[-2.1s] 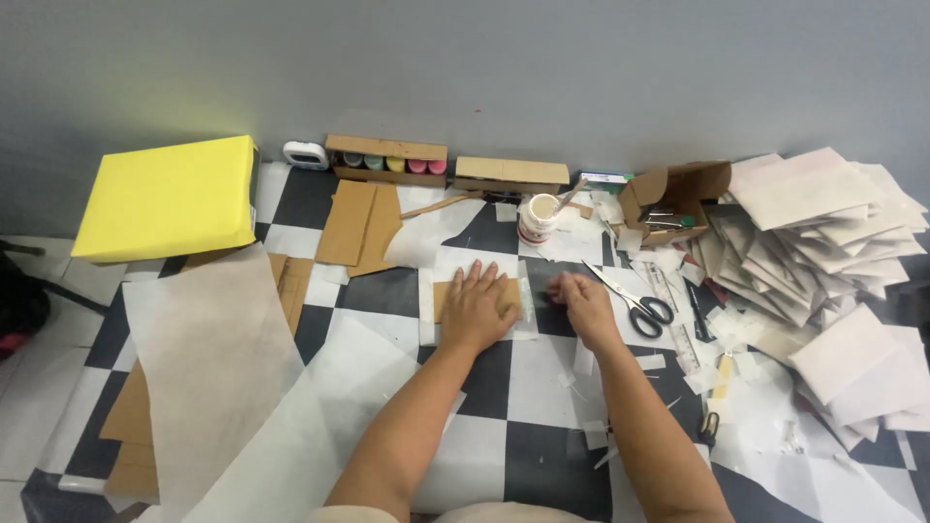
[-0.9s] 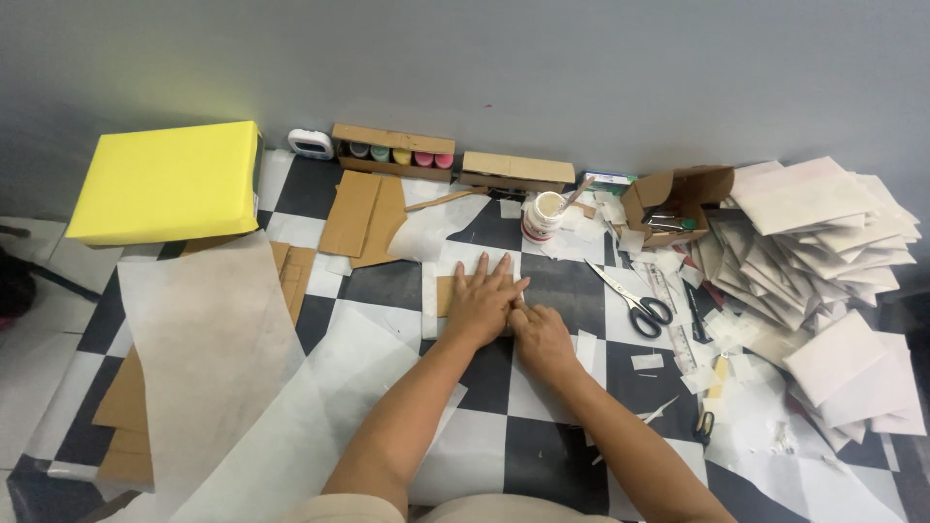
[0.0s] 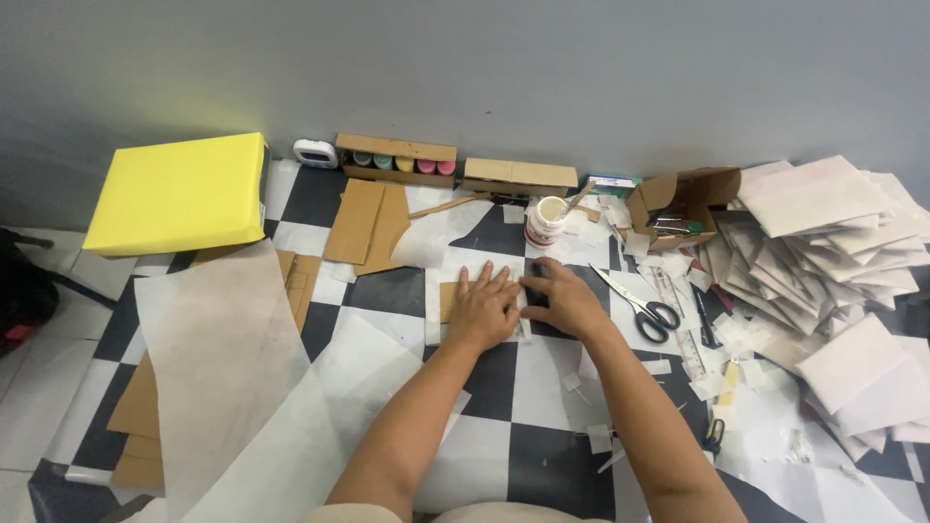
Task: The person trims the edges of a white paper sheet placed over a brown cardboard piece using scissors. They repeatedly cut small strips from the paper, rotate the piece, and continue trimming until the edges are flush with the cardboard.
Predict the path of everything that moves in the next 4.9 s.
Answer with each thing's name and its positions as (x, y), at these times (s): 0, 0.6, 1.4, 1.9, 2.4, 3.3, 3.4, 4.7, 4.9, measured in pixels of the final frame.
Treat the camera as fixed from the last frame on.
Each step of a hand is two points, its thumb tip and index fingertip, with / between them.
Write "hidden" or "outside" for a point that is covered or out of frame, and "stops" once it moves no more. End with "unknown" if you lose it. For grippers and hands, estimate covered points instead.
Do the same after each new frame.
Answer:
cardboard piece with white paper: (477, 302) (477, 302) (477, 303) (476, 302) (476, 302) (475, 302) (476, 302) (499, 316) (502, 312)
left hand: (514, 308)/(522, 286) (516, 315)/(522, 285) (518, 317)/(520, 286) (525, 324)/(520, 286) (527, 327)/(519, 281) (524, 338)/(511, 267) (526, 342)/(509, 268) (538, 315)/(500, 277) (548, 320)/(505, 281)
right hand: (522, 313)/(523, 282) (521, 327)/(515, 275) (521, 326)/(516, 268) (525, 338)/(521, 260) (552, 297)/(558, 300) (506, 317)/(515, 270) (506, 322)/(517, 262) (598, 292)/(591, 294) (597, 293)/(590, 303)

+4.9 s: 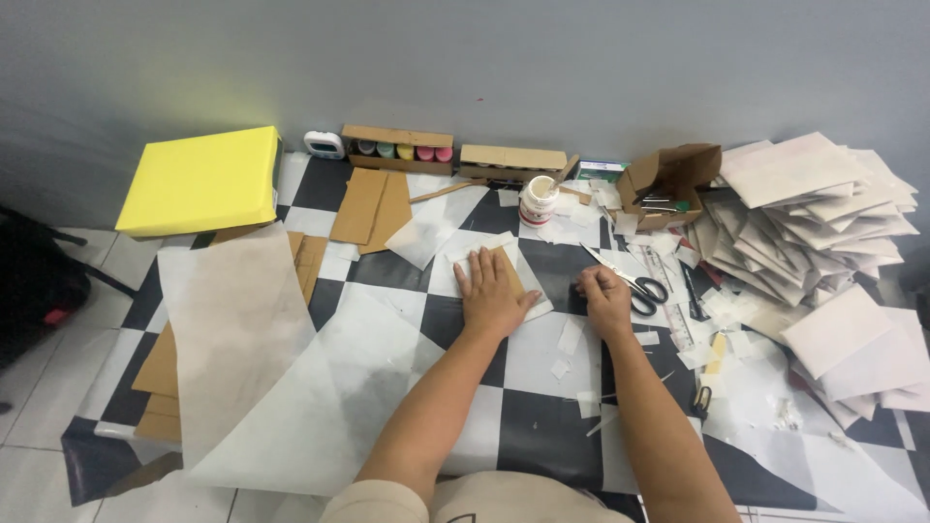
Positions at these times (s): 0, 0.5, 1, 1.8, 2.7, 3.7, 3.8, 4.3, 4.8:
black-handled scissors: (632, 283) (632, 283) (632, 283) (632, 283) (632, 283) (629, 283) (629, 284) (598, 289) (575, 289)
left hand: (536, 291)/(497, 257) (539, 291)/(524, 255) (550, 297)/(527, 257) (550, 301)/(524, 254) (547, 303)/(522, 253) (528, 273)/(522, 248) (527, 266)/(515, 240) (523, 280)/(526, 257) (527, 285)/(526, 256)
right hand: (587, 271)/(581, 280) (566, 279)/(572, 283) (537, 254)/(537, 246) (531, 251)/(532, 247) (535, 261)/(537, 261) (651, 306)/(648, 293) (647, 308)/(643, 296) (606, 312)/(611, 287) (585, 320)/(593, 295)

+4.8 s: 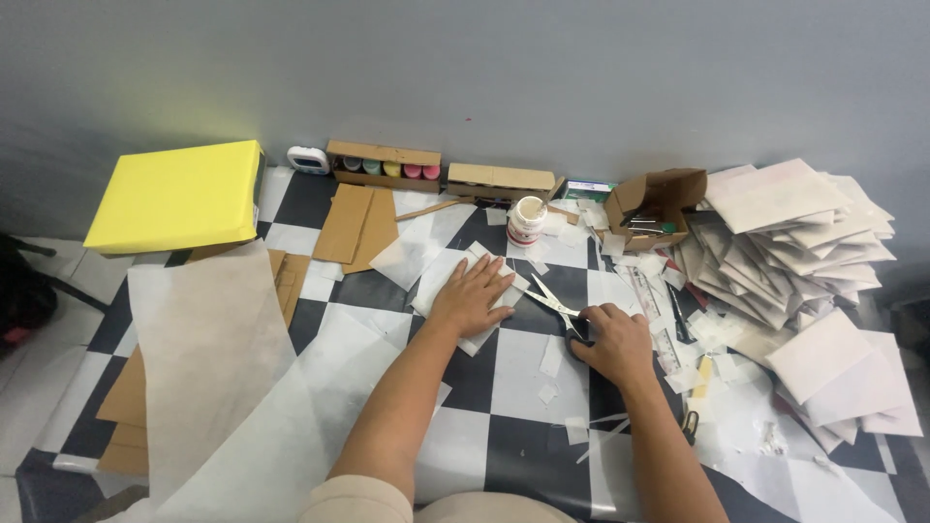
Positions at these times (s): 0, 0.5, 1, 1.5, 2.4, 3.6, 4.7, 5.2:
cardboard piece with white paper: (469, 296) (468, 297) (470, 297) (488, 304) (501, 318) (533, 312) (494, 294) (492, 292)
black-handled scissors: (564, 311) (559, 308) (563, 310) (547, 314) (556, 316) (559, 302) (575, 315) (567, 341)
left hand: (516, 307)/(515, 276) (516, 308)/(514, 276) (516, 305)/(513, 275) (490, 260)/(485, 249) (493, 278)/(494, 266) (518, 276)/(523, 263) (481, 304)/(502, 277) (518, 311)/(524, 284)
right hand: (573, 342)/(582, 316) (564, 334)/(575, 312) (576, 336)/(575, 318) (551, 342)/(558, 320) (567, 346)/(568, 312) (572, 325)/(570, 294) (589, 345)/(584, 307) (587, 370)/(571, 336)

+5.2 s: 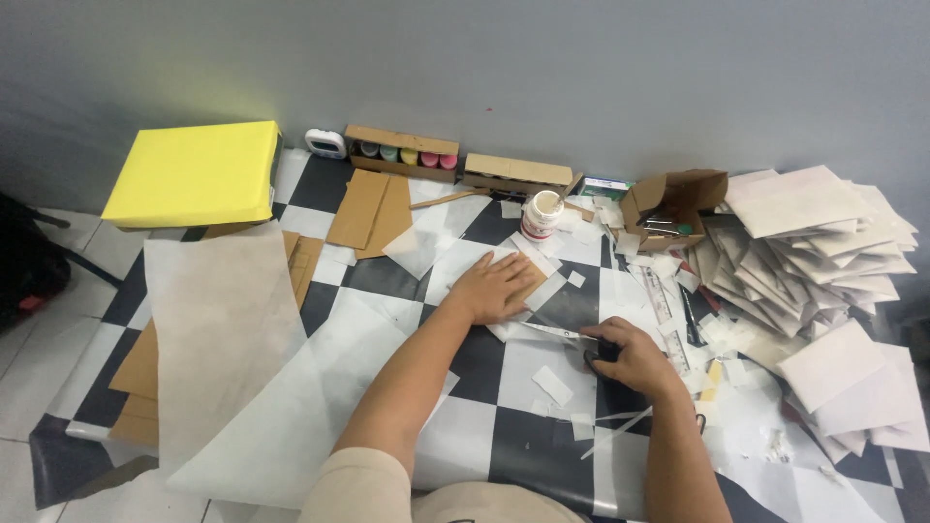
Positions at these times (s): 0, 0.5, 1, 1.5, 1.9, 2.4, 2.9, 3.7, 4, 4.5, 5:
cardboard piece with white paper: (504, 285) (497, 276) (481, 271) stops
black-handled scissors: (578, 337) (574, 336) (551, 328) (549, 329) (550, 329) (552, 332) (554, 341) (540, 346) (542, 346) (542, 343) (546, 340)
left hand: (529, 305)/(536, 279) (532, 280)/(531, 254) (516, 262)/(512, 240) (516, 261)/(512, 240) (516, 262)/(512, 240) (514, 261)/(511, 240) (497, 253)/(479, 236) (494, 251)/(477, 235) (494, 251)/(477, 235) (494, 251)/(476, 235) (511, 259)/(503, 239)
right hand: (596, 367)/(582, 333) (594, 366)/(578, 332) (575, 351)/(560, 320) (575, 348)/(557, 324) (577, 345)/(558, 323) (575, 349)/(557, 328) (575, 371)/(568, 344) (549, 375)/(549, 354) (549, 373)/(549, 355) (549, 371)/(548, 350) (553, 365)/(554, 348)

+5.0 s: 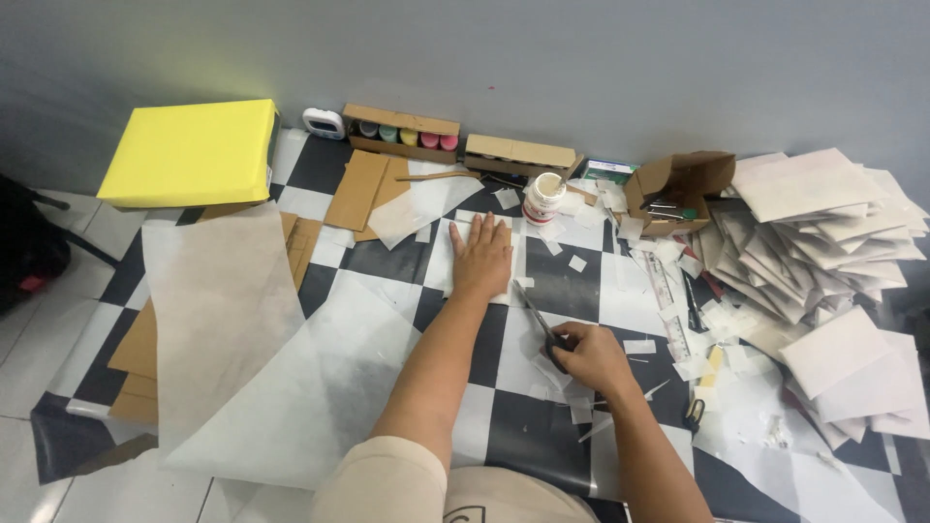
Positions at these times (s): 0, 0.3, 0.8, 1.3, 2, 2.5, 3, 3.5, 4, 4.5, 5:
cardboard piece with white paper: (484, 257) (475, 258) (474, 278) (468, 269) (468, 276) (467, 279) (466, 279) (466, 279) (466, 278) (466, 278) (469, 301)
black-handled scissors: (543, 325) (583, 303) (583, 290) (577, 308) (556, 273) (551, 269) (551, 267) (552, 269) (552, 270) (553, 271) (542, 301)
left hand: (509, 244)/(502, 224) (507, 250)/(507, 242) (495, 269)/(498, 271) (493, 268)/(494, 241) (511, 268)/(495, 238) (515, 283)/(502, 249) (514, 282)/(499, 247) (513, 280)/(496, 246) (513, 279)/(497, 246) (512, 278)/(497, 246) (480, 270)/(468, 244)
right hand: (550, 351)/(551, 334) (582, 331)/(588, 310) (586, 324)/(593, 301) (597, 332)/(586, 302) (576, 304)/(574, 270) (573, 295)/(565, 266) (575, 291)/(563, 266) (577, 291)/(563, 269) (577, 292)/(562, 269) (577, 294)/(565, 272) (552, 330)/(549, 302)

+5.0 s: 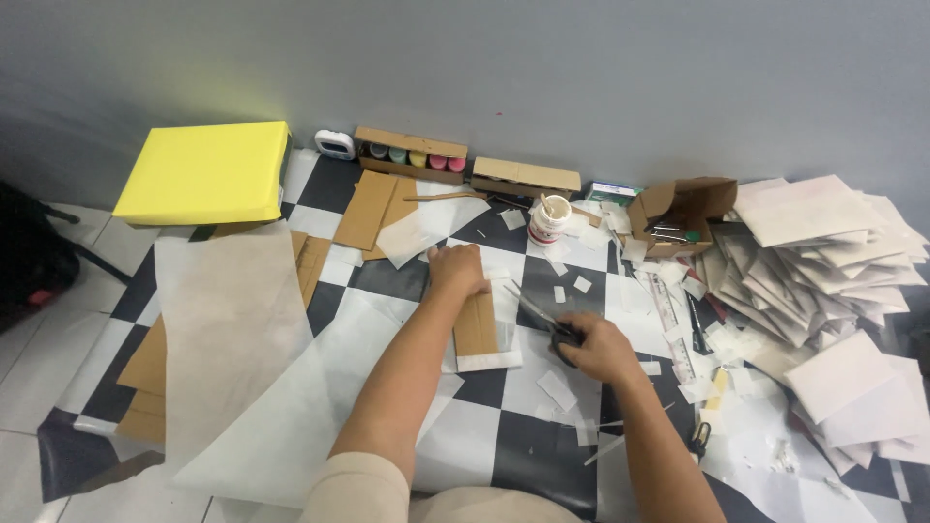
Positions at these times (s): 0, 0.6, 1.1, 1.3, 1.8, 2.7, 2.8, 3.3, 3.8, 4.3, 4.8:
cardboard piece with white paper: (477, 318) (503, 314) (518, 316) (523, 319) (522, 321) (509, 314) (489, 301) (482, 292) stops
black-handled scissors: (549, 320) (551, 305) (550, 301) (551, 300) (553, 305) (576, 281) (588, 286) (590, 326) (566, 338) (554, 343) (552, 339)
left hand: (488, 287)/(476, 261) (502, 275)/(495, 262) (518, 279)/(517, 265) (523, 280)/(521, 270) (522, 281)/(521, 273) (506, 271)/(510, 261) (486, 246)/(490, 228) (510, 303)/(501, 266) (520, 291)/(509, 263) stops
right hand: (559, 349)/(557, 321) (562, 340)/(558, 306) (561, 336)/(557, 301) (563, 334)/(556, 302) (566, 333)/(558, 304) (580, 320)/(585, 287) (593, 318)/(595, 284) (613, 355)/(595, 321) (595, 364)/(576, 329) (586, 363)/(561, 334) (586, 351)/(561, 332)

